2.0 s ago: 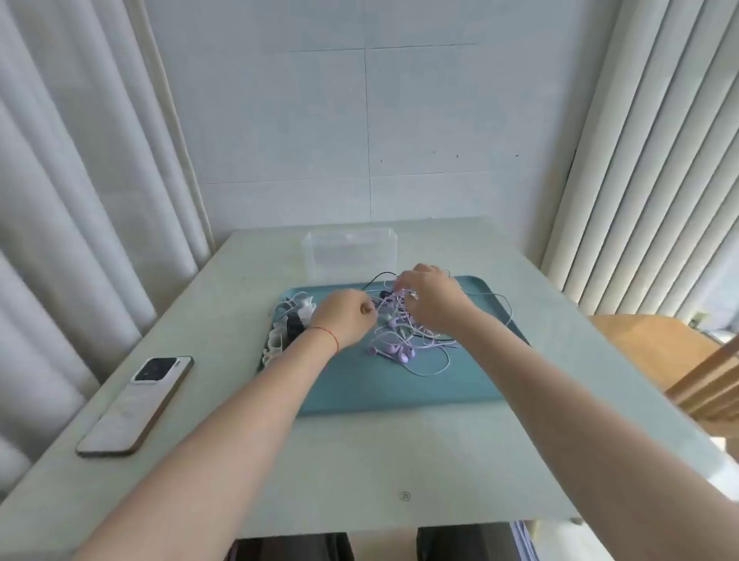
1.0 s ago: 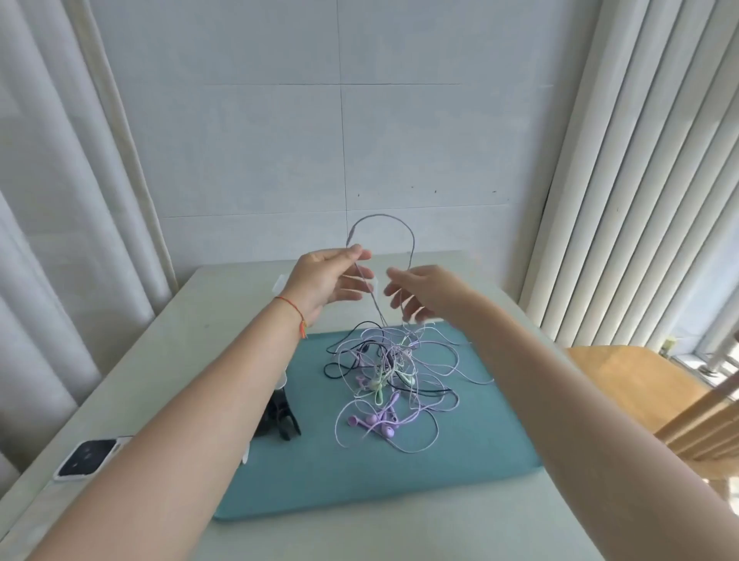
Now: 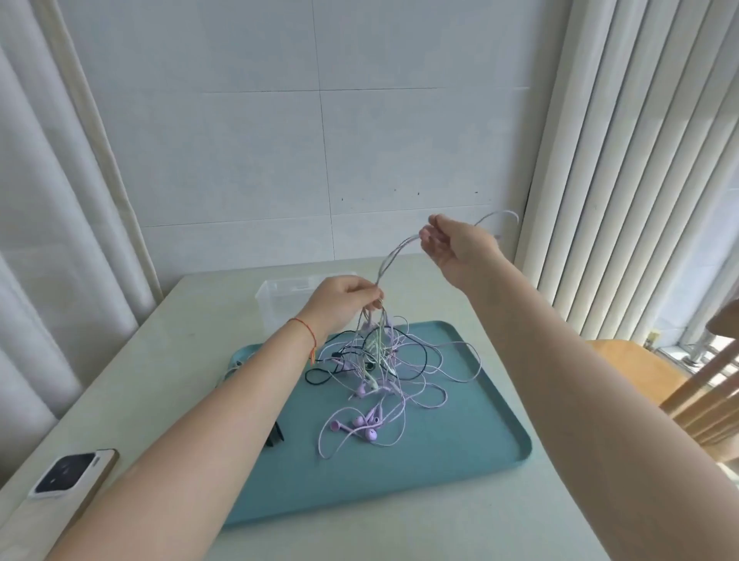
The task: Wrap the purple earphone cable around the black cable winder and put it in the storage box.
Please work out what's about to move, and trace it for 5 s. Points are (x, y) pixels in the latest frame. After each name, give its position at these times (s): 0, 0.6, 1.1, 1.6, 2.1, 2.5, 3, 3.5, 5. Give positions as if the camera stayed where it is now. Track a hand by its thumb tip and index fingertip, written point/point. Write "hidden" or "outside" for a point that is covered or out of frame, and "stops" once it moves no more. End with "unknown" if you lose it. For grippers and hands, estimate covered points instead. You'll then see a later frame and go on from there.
purple earphone cable: (404, 244) (405, 317) (373, 317) (383, 257) (414, 304) (399, 239) (384, 264) (375, 252) (414, 276)
tangled bunch of earphones: (375, 368) (378, 377) (374, 383) (372, 368) (370, 375) stops
left hand: (377, 292)/(382, 299) (410, 306)/(409, 318) (375, 338)/(374, 334) (357, 299)/(360, 305) (377, 291)/(378, 272) (355, 304)/(359, 311) (367, 231)/(376, 234) (343, 265)/(351, 274) (360, 268)/(374, 277)
right hand: (435, 219)/(430, 224) (413, 291)/(400, 274) (376, 306)/(378, 315) (402, 224)/(394, 233) (373, 269)/(373, 283) (432, 214)/(423, 220) (405, 285)/(393, 292) (389, 279)/(397, 263) (437, 240)/(434, 246)

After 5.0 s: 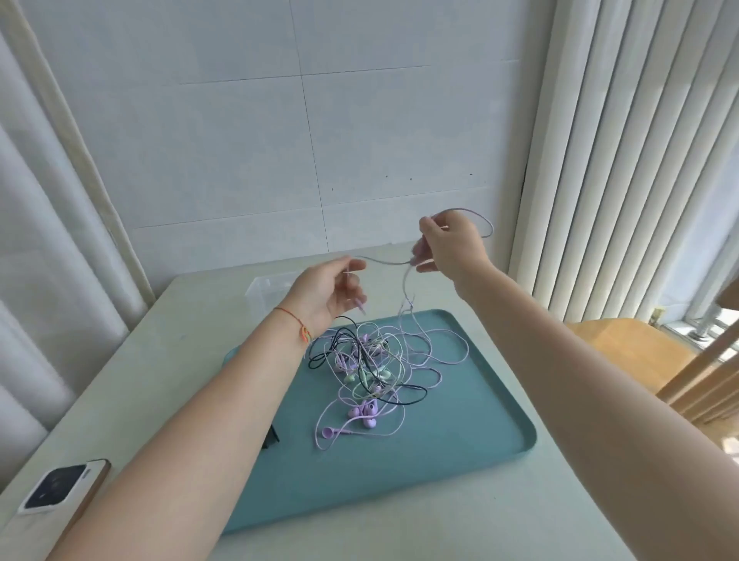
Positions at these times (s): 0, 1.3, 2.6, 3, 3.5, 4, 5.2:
purple earphone cable: (406, 264) (395, 300) (374, 305) (382, 291) (374, 280) (373, 283) (385, 239)
left hand: (349, 258)/(365, 267) (333, 287)/(346, 295) (377, 280)/(361, 305) (327, 285)/(328, 294) (349, 272)/(351, 279) (309, 274)/(310, 277) (374, 282)/(378, 278)
right hand: (429, 224)/(427, 230) (402, 288)/(406, 294) (370, 296)/(365, 279) (406, 294)/(400, 294) (372, 275)/(362, 273) (380, 289)/(373, 294) (386, 234)/(377, 250)

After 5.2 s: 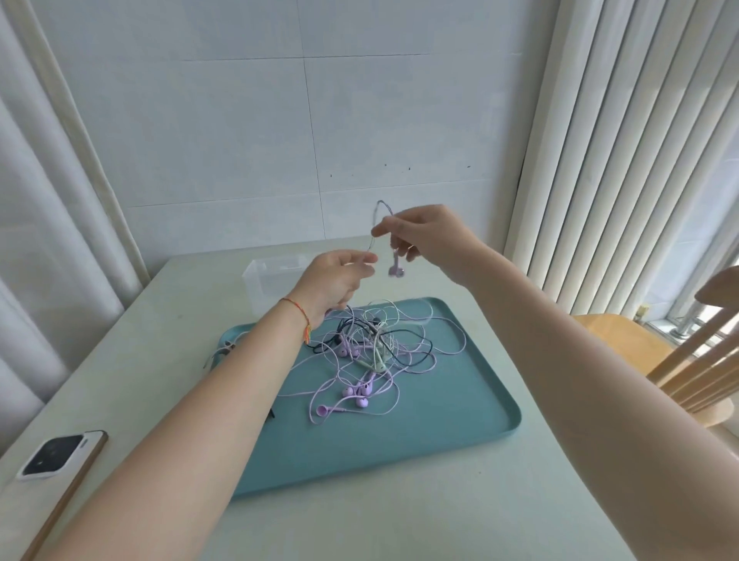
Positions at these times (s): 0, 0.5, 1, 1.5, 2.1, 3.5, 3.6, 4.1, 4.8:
purple earphone cable: (383, 226) (415, 280) (413, 307) (407, 302) (397, 273) (334, 290) (328, 295) (316, 297) (299, 291)
left hand: (371, 267)/(376, 264) (352, 291)/(355, 298) (396, 290)/(398, 301) (343, 294)/(348, 303) (317, 282)/(318, 284) (323, 287)/(327, 277) (322, 282)/(323, 275) (319, 282)/(335, 280) (291, 268)/(305, 262)
right hand: (385, 220)/(375, 235) (462, 280)/(454, 295) (415, 283)/(403, 281) (452, 284)/(446, 282) (462, 272)/(459, 266) (335, 295)/(334, 279) (333, 293)/(330, 305) (337, 290)/(328, 303) (306, 299)/(322, 320)

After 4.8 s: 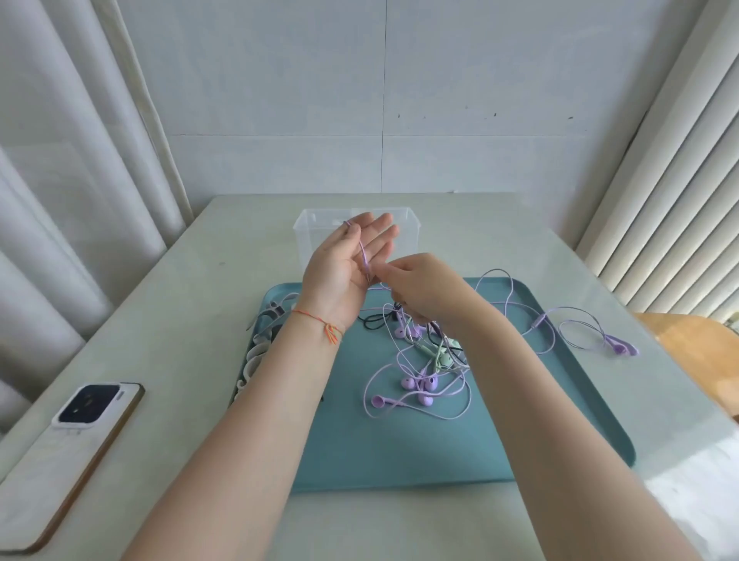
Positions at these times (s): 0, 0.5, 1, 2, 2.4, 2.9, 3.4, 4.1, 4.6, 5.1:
purple earphone cable: (365, 257) (365, 255) (358, 260) (381, 243) (401, 267) (396, 264) (369, 251) (398, 265) (395, 253) (364, 257)
left hand: (357, 226)/(375, 220) (353, 225)/(362, 215) (335, 226)/(336, 223) (381, 245)/(398, 258) (397, 258)/(408, 287) (395, 257)/(400, 279) (353, 220)/(372, 214) (392, 256)/(406, 276) (383, 227)/(390, 234) (349, 224)/(370, 216)
right hand: (372, 267)/(389, 296) (371, 267)/(378, 286) (371, 268)/(362, 281) (382, 275)/(394, 295) (404, 252)/(412, 263) (399, 242)/(405, 251) (383, 270)/(402, 293) (409, 251)/(406, 260) (397, 260)/(395, 272) (379, 281)/(379, 289)

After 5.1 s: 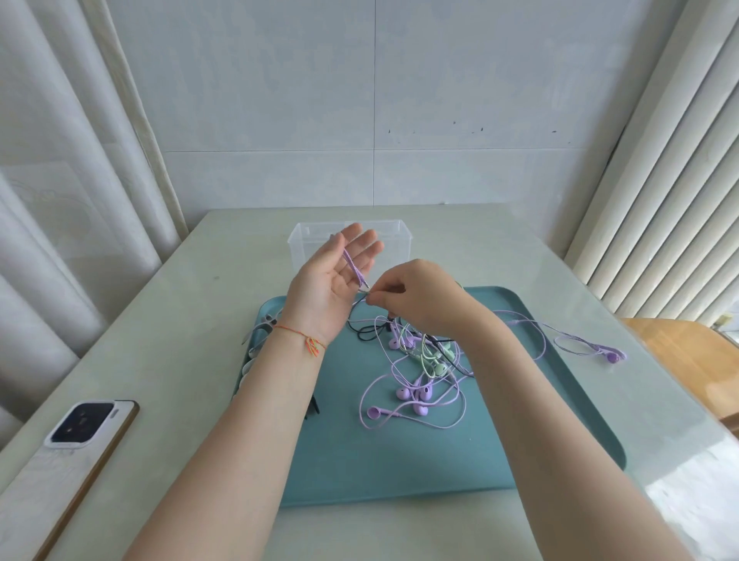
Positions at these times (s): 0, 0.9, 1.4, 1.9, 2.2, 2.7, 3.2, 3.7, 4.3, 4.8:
purple earphone cable: (357, 270) (392, 261) (358, 263) (377, 282) (389, 279) (360, 265) (358, 268) (389, 281) (360, 260) (379, 263)
left hand: (342, 237)/(362, 230) (382, 247)/(402, 265) (337, 229)/(360, 221) (383, 258)/(399, 276) (394, 262)/(410, 293) (340, 224)/(365, 222) (346, 230)/(372, 227) (396, 258)/(419, 296) (339, 222)/(367, 217) (387, 254)/(401, 271)
right hand: (372, 293)/(372, 301) (399, 254)/(411, 255) (377, 283)/(374, 299) (392, 268)/(397, 279) (398, 262)/(401, 263) (383, 274)/(384, 297) (376, 290)/(381, 299) (393, 252)/(414, 262) (382, 292)/(377, 304) (400, 300)/(382, 299)

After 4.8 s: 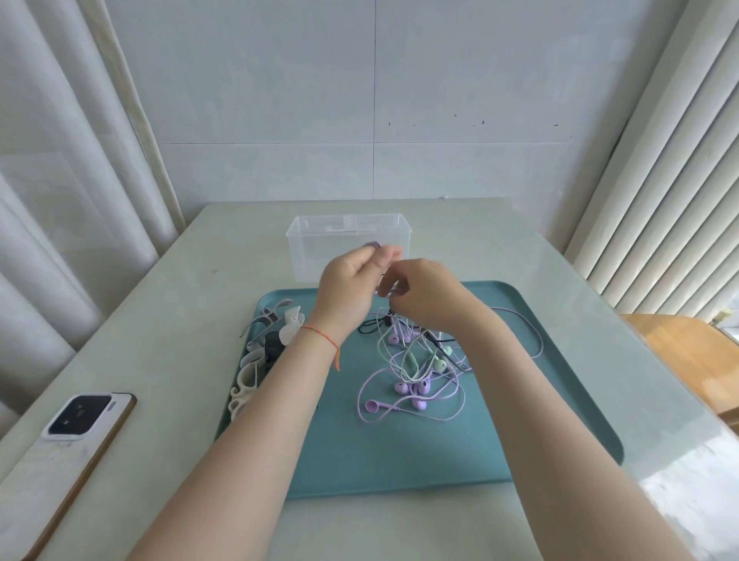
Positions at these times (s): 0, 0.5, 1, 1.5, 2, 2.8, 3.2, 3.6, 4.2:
purple earphone cable: (378, 257) (386, 284) (374, 278) (382, 258) (386, 270) (382, 299) (380, 307) (388, 280) (356, 310)
left hand: (386, 248)/(400, 265) (388, 288)/(381, 301) (397, 283)/(386, 291) (390, 258)/(398, 271) (395, 253)/(395, 278) (368, 271)/(373, 288) (373, 270)/(374, 291) (381, 264)/(380, 257) (284, 361)/(324, 359)
right hand: (398, 294)/(381, 293) (392, 297)/(394, 286) (401, 283)/(401, 282) (394, 251)/(394, 243) (396, 247)/(383, 243) (381, 293)/(378, 280) (378, 296)/(373, 289) (400, 260)/(383, 257) (366, 283)/(355, 281)

